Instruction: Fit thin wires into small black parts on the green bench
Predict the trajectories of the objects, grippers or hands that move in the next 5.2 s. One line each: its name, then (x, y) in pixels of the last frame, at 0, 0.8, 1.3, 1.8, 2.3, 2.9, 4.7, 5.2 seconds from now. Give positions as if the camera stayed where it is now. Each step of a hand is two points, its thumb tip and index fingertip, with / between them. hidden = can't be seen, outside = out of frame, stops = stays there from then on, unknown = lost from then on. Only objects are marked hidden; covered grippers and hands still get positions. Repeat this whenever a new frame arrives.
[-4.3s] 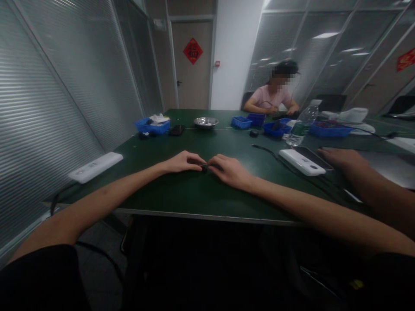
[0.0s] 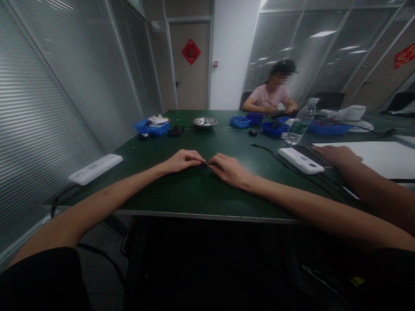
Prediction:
small black part: (204, 164) (204, 168) (204, 167) (187, 151) (154, 143) (152, 143) hidden hidden
left hand: (200, 164)/(206, 164) (201, 167)/(206, 166) (200, 170)/(208, 165) (183, 153)/(187, 150) (153, 145)/(154, 143) (154, 144)/(153, 143) unknown

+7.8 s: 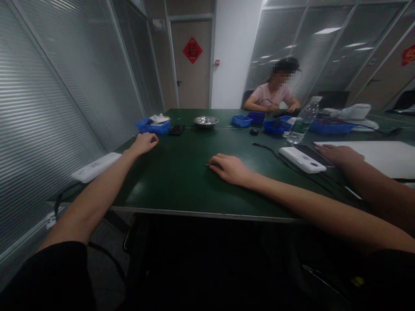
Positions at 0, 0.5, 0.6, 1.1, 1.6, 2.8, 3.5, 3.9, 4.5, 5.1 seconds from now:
small black part: hidden hidden hidden (148, 142) hidden (203, 166) (204, 166) (204, 166) (205, 166) (170, 143)
left hand: (157, 142)/(157, 142) (146, 139)/(146, 136) (147, 140)/(147, 137) (150, 142)/(149, 140) unknown

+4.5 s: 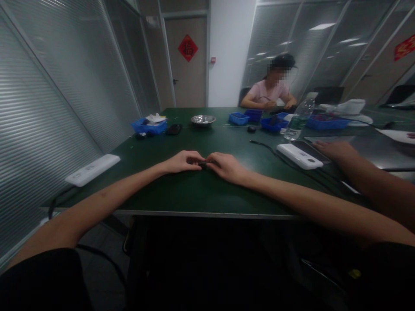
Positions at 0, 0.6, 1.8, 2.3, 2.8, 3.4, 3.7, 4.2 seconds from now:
small black part: (203, 165) (167, 143) hidden hidden (174, 149) (200, 163) stops
left hand: (200, 169)/(206, 163) (169, 146)/(169, 143) (148, 142)/(146, 142) (151, 142)/(148, 144) (176, 149)/(176, 148) (198, 165)/(201, 162) stops

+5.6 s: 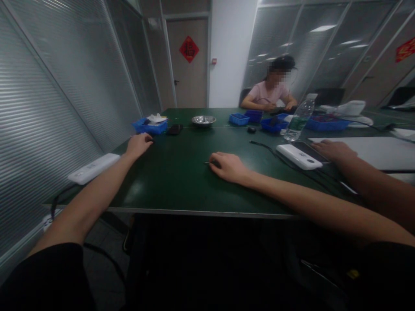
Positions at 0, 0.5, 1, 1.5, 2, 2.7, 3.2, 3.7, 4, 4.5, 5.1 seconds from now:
small black part: hidden (148, 141) (156, 144) (200, 162) (203, 165) (195, 156) (149, 142) (174, 148) (198, 161) (200, 165) (203, 165)

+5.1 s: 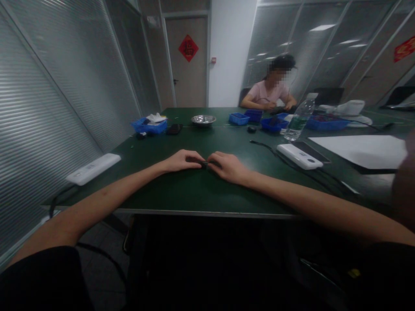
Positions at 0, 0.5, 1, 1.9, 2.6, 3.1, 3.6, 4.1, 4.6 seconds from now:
small black part: (204, 165) (185, 148) (152, 143) (201, 163) (203, 164) (197, 157) (152, 138) (146, 142) (147, 141)
left hand: (200, 168)/(206, 163) (184, 149)/(186, 147) (152, 144)/(153, 143) (198, 165)/(203, 161) (200, 167)/(206, 161) (194, 159)/(196, 155) (152, 140)/(151, 137) (147, 144)/(148, 143) (148, 143)/(149, 141)

